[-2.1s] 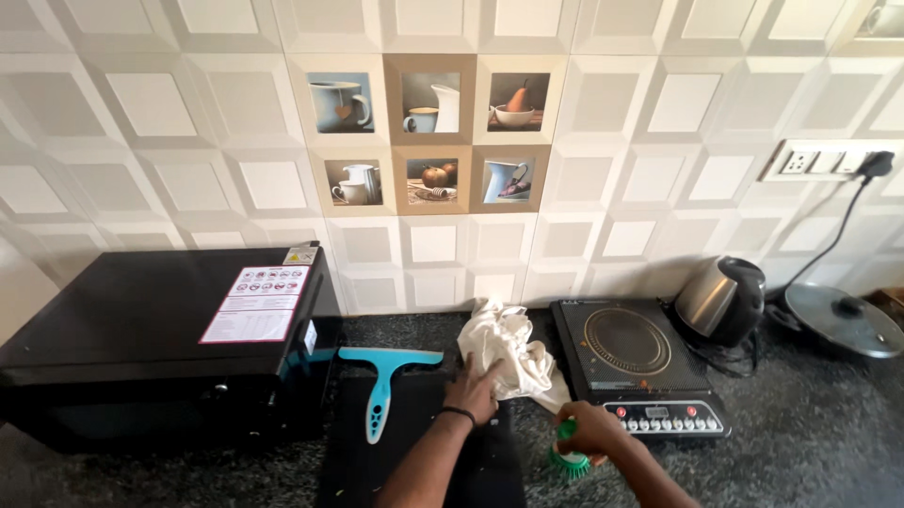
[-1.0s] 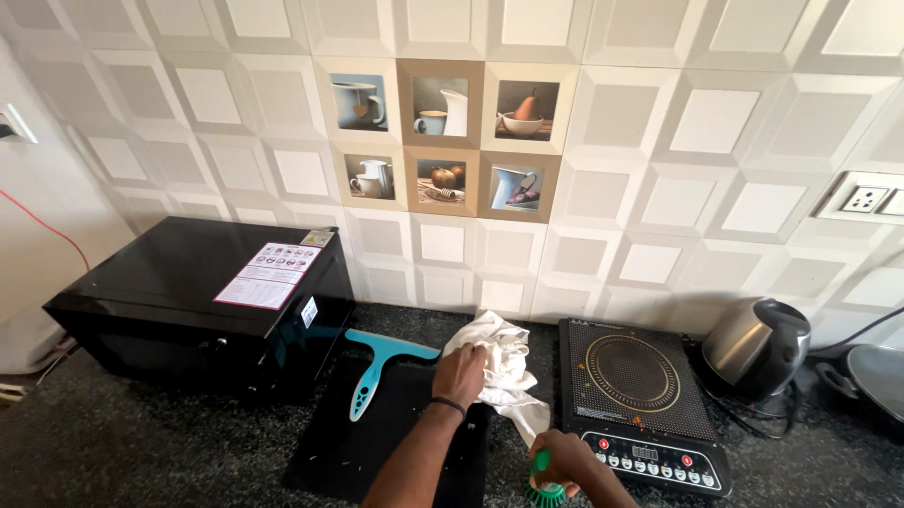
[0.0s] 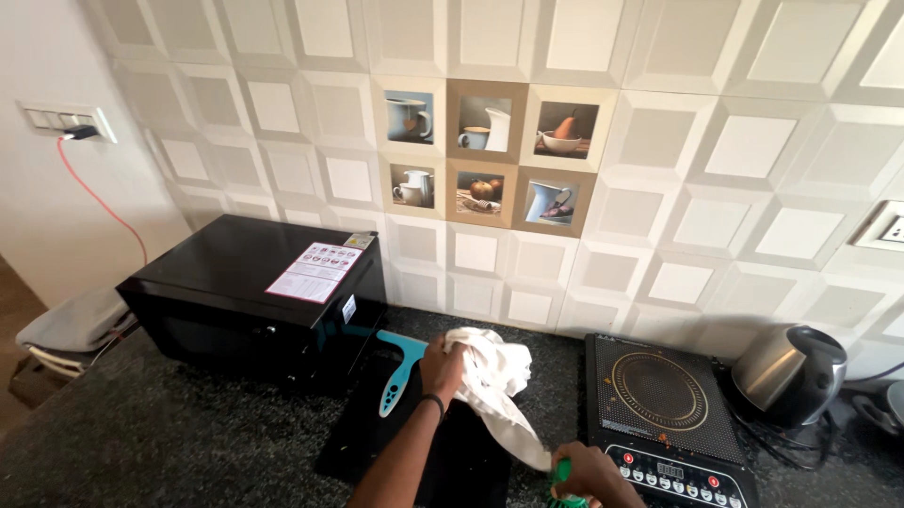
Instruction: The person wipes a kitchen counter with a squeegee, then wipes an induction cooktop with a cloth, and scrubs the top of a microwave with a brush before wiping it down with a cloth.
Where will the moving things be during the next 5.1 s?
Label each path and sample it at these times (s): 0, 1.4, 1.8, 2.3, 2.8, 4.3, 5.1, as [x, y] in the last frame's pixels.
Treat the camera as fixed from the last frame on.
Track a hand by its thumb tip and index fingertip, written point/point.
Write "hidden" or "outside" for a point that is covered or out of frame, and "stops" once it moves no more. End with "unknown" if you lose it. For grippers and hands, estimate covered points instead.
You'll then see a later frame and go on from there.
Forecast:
white cloth: [492, 381] outside outside outside outside outside outside
green scrub brush: [566, 485] outside outside outside outside [757, 473] [782, 413]
left hand: [463, 342]/[458, 340] [440, 498]/[439, 489] outside outside outside outside outside
right hand: [558, 498]/[557, 466] outside outside outside outside [784, 458]/[760, 446] [794, 402]/[777, 392]

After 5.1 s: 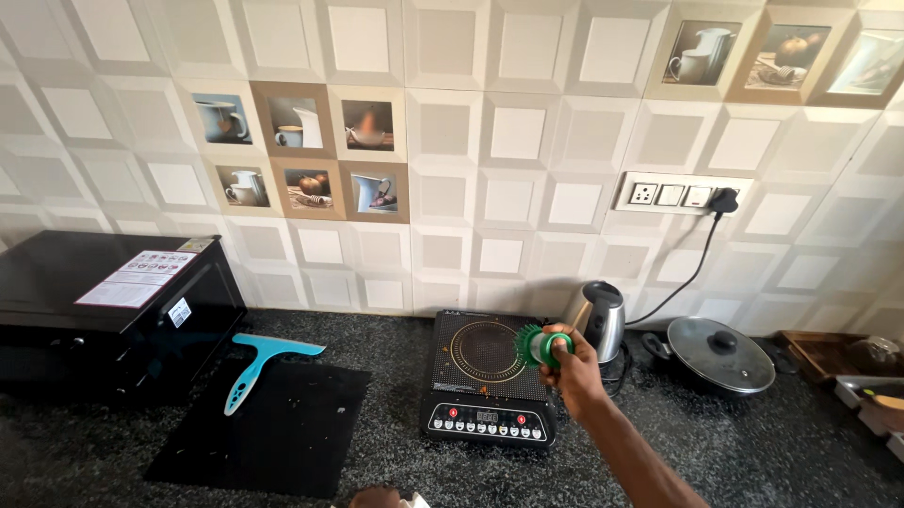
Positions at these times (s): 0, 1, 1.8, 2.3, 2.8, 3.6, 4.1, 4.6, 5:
white cloth: [414, 501] [410, 502] [462, 482] [529, 420] [541, 388] [557, 381] [559, 368] [551, 360] [540, 343]
green scrub brush: [542, 347] [590, 383] [681, 484] [702, 472] stops
left hand: [403, 507]/[394, 501] [397, 502]/[387, 493] [473, 459]/[461, 440] [514, 355]/[522, 358] [478, 388]/[459, 362] [462, 410]/[432, 362] [450, 410]/[431, 360] stops
right hand: [555, 338]/[546, 332] [608, 369]/[596, 363] [693, 447]/[697, 440] [556, 414]/[568, 366] [538, 375]/[554, 343] [541, 385]/[537, 354] [533, 348]/[533, 323] [527, 336]/[527, 317] [515, 337]/[505, 317]

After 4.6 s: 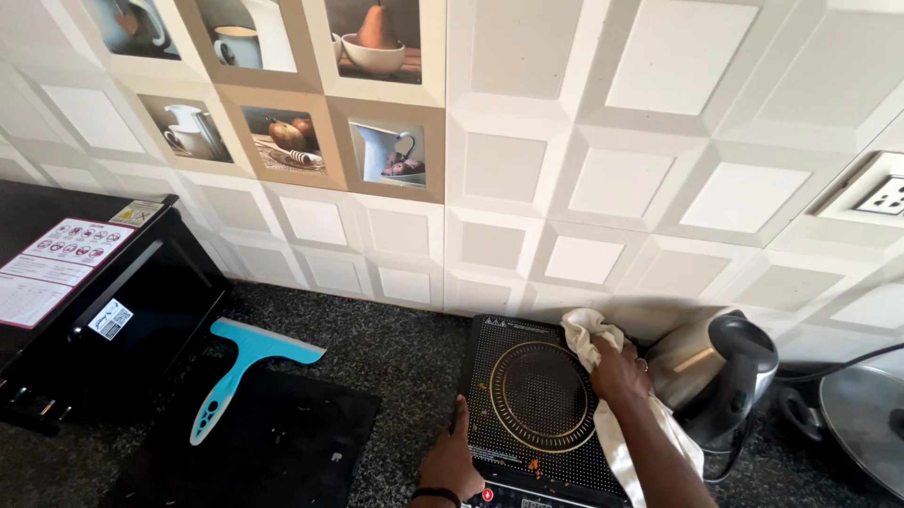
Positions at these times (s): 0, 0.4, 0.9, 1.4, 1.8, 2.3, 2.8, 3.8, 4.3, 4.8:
white cloth: [624, 409] [612, 382] [576, 369] [554, 406] [556, 447] [567, 472] [561, 466] outside outside outside
left hand: [471, 478]/[456, 396] [474, 481]/[456, 395] [477, 489]/[451, 396] [479, 479]/[432, 406] [464, 467]/[411, 422] [467, 463]/[468, 455] [463, 455]/[464, 437] [460, 442]/[460, 425] [460, 447]/[462, 436] [461, 447]/[467, 455]
right hand: [593, 367]/[595, 336] [575, 367]/[564, 333] [516, 366]/[502, 334] [503, 409]/[476, 383] [508, 462]/[471, 432] [526, 500]/[479, 466] [521, 485]/[475, 450] outside/[673, 484] [644, 504]/[611, 454] [680, 489]/[655, 473]

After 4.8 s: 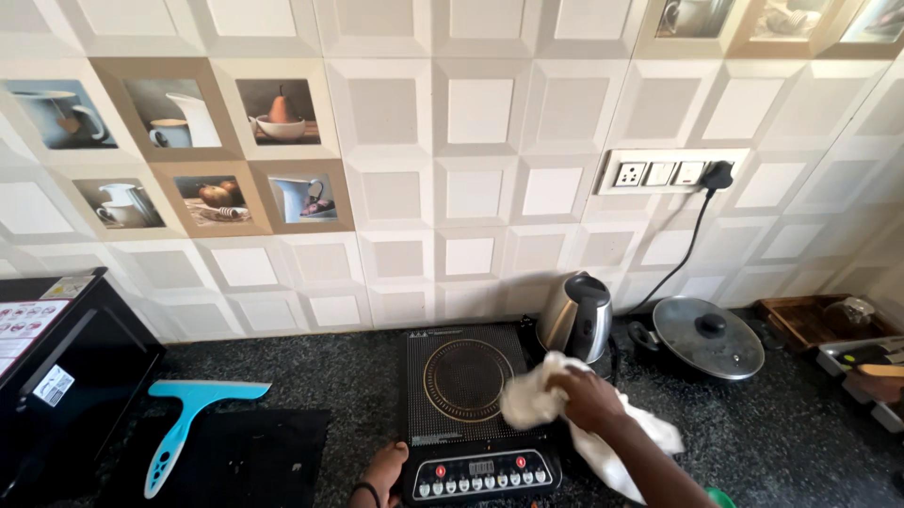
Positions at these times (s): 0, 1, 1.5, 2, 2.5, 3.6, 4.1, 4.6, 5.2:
white cloth: [586, 419] [540, 398] [518, 363] [516, 354] [540, 399] [591, 459] [566, 481] [478, 497] [540, 497]
left hand: [405, 442]/[412, 450] [403, 443]/[396, 431] [398, 451]/[390, 433] [400, 447]/[382, 442] [402, 445]/[387, 437] [404, 440]/[391, 430] [409, 445]/[394, 435] [409, 445]/[421, 454] [400, 457]/[406, 427]
right hand: [568, 407]/[551, 402] [494, 383]/[484, 372] [495, 346]/[486, 332] [494, 336]/[486, 320] [515, 376]/[507, 359] [554, 433]/[546, 411] [521, 448]/[536, 426] [424, 479]/[423, 450] [513, 461]/[518, 426]

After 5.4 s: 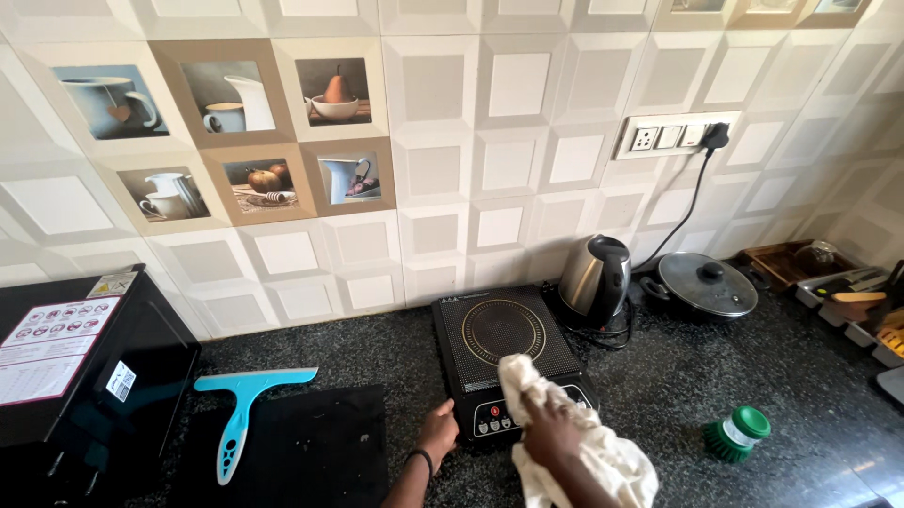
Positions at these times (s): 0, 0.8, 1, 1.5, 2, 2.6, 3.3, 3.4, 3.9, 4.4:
white cloth: [576, 444] [520, 445] [515, 451] [513, 467] [600, 423] [592, 383] [587, 363] [591, 366] [633, 395] [637, 408]
left hand: [451, 416]/[459, 402] [424, 415]/[428, 402] [420, 411]/[422, 398] [433, 387]/[434, 397] [475, 407]/[451, 357] [462, 408]/[436, 367] [460, 412]/[433, 368] [462, 412]/[434, 368] [467, 398]/[453, 362] [616, 398]/[624, 369]
right hand: [528, 423]/[525, 392] [483, 440]/[460, 413] [468, 439]/[445, 425] [503, 429]/[486, 422] [608, 364]/[613, 354] [567, 355]/[565, 343] [559, 351]/[552, 333] [566, 353]/[554, 340] [605, 383]/[598, 353] [711, 398]/[722, 378]

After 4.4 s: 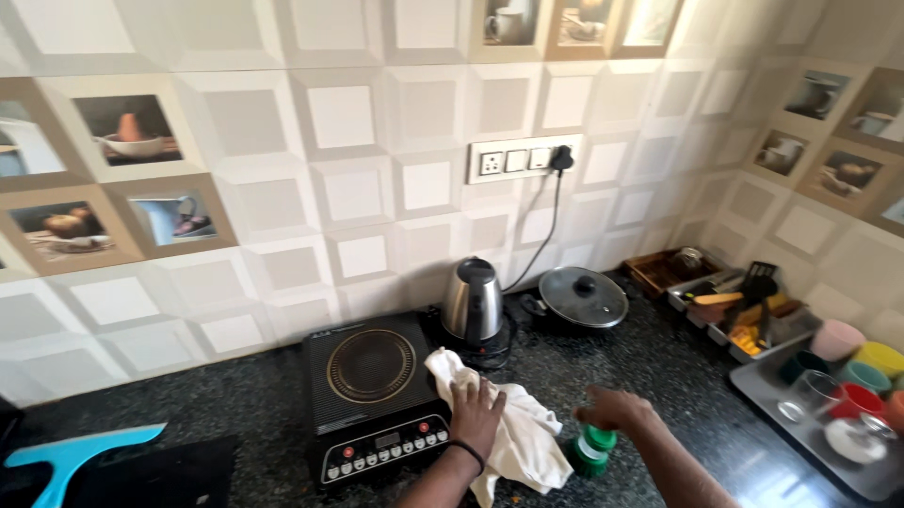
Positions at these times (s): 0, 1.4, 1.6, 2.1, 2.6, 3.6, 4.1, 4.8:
white cloth: [506, 428] [395, 419] [322, 455] [212, 493] [174, 502] outside stops
green scrub brush: [590, 447] [414, 386] [307, 411] outside outside outside outside outside
left hand: [487, 420]/[497, 389] [371, 419]/[385, 403] [271, 459]/[285, 442] outside outside outside outside outside
right hand: [574, 409]/[589, 387] [421, 369]/[417, 365] [321, 387]/[324, 380] [8, 464]/[58, 442] outside outside outside outside

